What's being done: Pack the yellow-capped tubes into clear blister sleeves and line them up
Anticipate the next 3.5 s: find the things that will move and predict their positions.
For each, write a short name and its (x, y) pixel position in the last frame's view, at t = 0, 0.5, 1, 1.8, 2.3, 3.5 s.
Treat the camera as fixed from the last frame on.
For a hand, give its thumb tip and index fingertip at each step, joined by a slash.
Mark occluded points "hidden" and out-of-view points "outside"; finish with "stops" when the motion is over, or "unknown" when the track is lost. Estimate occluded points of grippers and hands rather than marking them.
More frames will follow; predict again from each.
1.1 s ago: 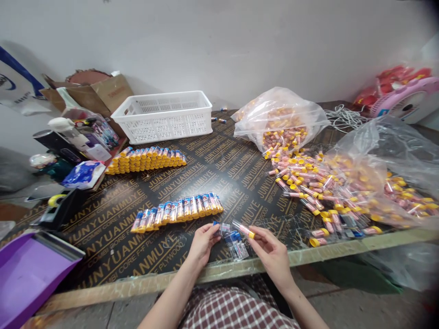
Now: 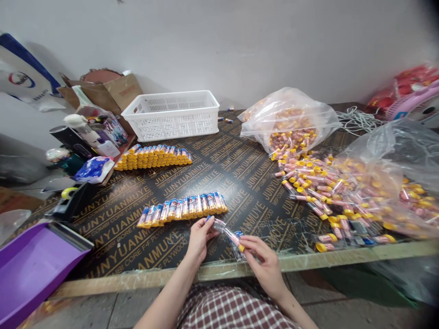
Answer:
yellow-capped pink tube: (234, 239) (230, 239) (240, 248) (238, 245) (216, 200) (214, 202)
clear blister sleeve with blue top: (217, 224) (226, 232) (238, 244) (237, 242) (216, 198) (214, 200)
left hand: (215, 218)/(214, 223) (223, 223)/(222, 226) (244, 244)/(243, 240) (244, 242)/(241, 238) (223, 195)/(214, 187) (236, 238)/(236, 240)
right hand: (247, 250)/(239, 243) (244, 251)/(235, 244) (246, 260)/(240, 224) (243, 257)/(244, 221) (249, 235)/(247, 216) (273, 224)/(268, 211)

